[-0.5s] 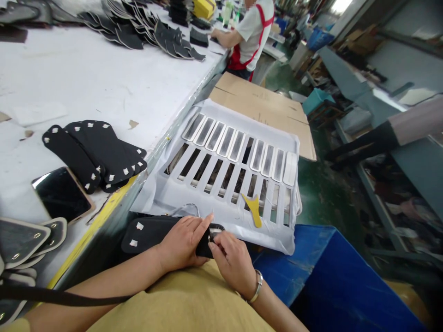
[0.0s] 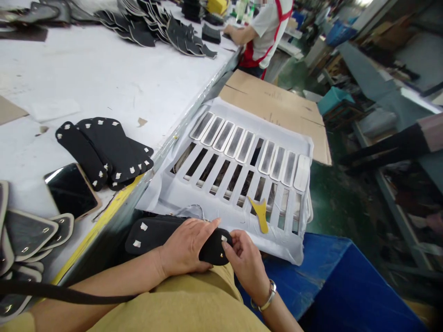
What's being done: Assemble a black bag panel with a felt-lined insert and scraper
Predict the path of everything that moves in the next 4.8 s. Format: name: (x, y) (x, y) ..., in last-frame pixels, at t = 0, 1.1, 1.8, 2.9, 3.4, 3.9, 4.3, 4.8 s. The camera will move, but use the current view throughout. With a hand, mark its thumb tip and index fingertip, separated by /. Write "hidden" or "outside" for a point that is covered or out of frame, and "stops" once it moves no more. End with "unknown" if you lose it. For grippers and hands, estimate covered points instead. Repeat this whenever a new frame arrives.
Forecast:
left hand: (207, 260)/(220, 221) (210, 250)/(214, 212) (203, 266)/(211, 243) (208, 260)/(219, 241) (209, 261)/(219, 243) (208, 262)/(219, 244) (210, 263)/(220, 242) (207, 274)/(217, 249)
right hand: (226, 243)/(228, 242) (216, 241)/(223, 240) (227, 243)/(233, 256) (229, 240)/(236, 253) (238, 253)/(239, 262) (228, 254)/(235, 261) (229, 245)/(233, 252) (227, 240)/(230, 250)

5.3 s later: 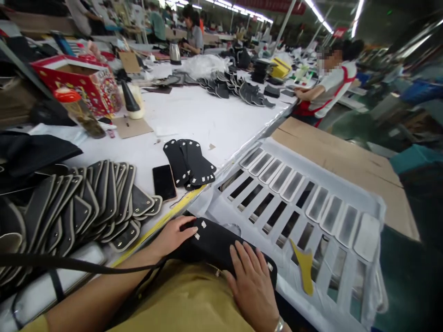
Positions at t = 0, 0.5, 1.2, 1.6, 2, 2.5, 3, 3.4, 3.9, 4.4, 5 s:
black bag with studded base panel: (218, 249) (204, 247) (220, 254) (223, 256) (226, 260) (215, 256) (216, 255) (220, 253) (222, 254) (223, 256) (227, 263)
left hand: (197, 228)/(198, 219) (198, 222)/(202, 220) (196, 236)/(204, 221) (207, 266)/(215, 257) (201, 272)/(207, 252) (219, 243)/(223, 231) (222, 236)/(222, 234) (217, 246)/(221, 225) (213, 264)/(221, 256) (214, 259)/(221, 255) (209, 266)/(216, 256)
right hand: (228, 270)/(230, 249) (199, 251)/(203, 227) (240, 285)/(237, 261) (229, 279)/(220, 259) (261, 305)/(254, 283) (224, 245)/(231, 242) (232, 239)/(231, 245) (232, 261)/(238, 238) (225, 272)/(222, 256) (230, 270)/(222, 255) (237, 285)/(235, 267)

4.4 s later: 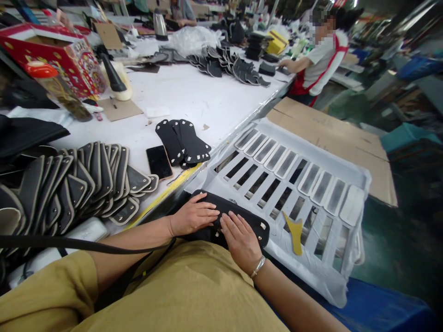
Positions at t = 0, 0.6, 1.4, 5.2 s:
black bag with studded base panel: (220, 221) (224, 226) (228, 226) (200, 176)
left hand: (212, 224)/(218, 221) (208, 230)/(214, 222) (203, 205)/(203, 195) (172, 174)/(171, 150)
right hand: (227, 233)/(219, 221) (233, 243)/(231, 230) (263, 237)/(261, 226) unknown

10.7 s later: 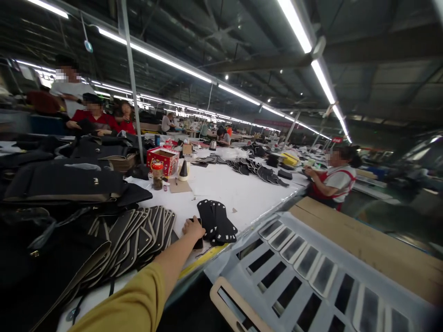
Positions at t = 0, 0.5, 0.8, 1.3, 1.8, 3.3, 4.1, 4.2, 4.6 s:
smartphone: (197, 240) (193, 234) (196, 223) (226, 267) (234, 303) (231, 308) (228, 306) stops
left hand: (203, 230)/(193, 216) (202, 231)/(194, 209) (199, 213)/(183, 200) (229, 255)/(210, 224) (228, 277)/(234, 274) (228, 283)/(232, 281) stops

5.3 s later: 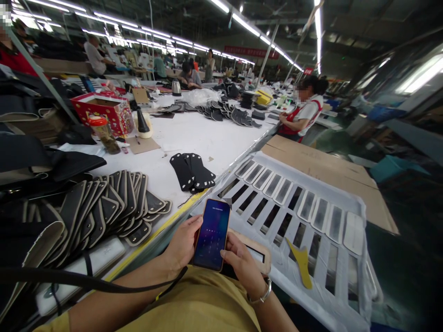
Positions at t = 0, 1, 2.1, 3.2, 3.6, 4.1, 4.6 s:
smartphone: (212, 234) (210, 235) (203, 230) (207, 232) (207, 231) (205, 232) (200, 228)
left hand: (207, 217)/(213, 215) (205, 217)/(211, 216) (199, 214)/(204, 211) (202, 216)/(209, 212) (201, 216)/(208, 212) (199, 216)/(206, 212) (195, 214)/(201, 209)
right hand: (219, 250)/(215, 237) (221, 244)/(218, 233) (202, 269)/(202, 244) (215, 246)/(215, 227) (209, 252)/(209, 234) (213, 252)/(213, 233) (214, 251)/(212, 235)

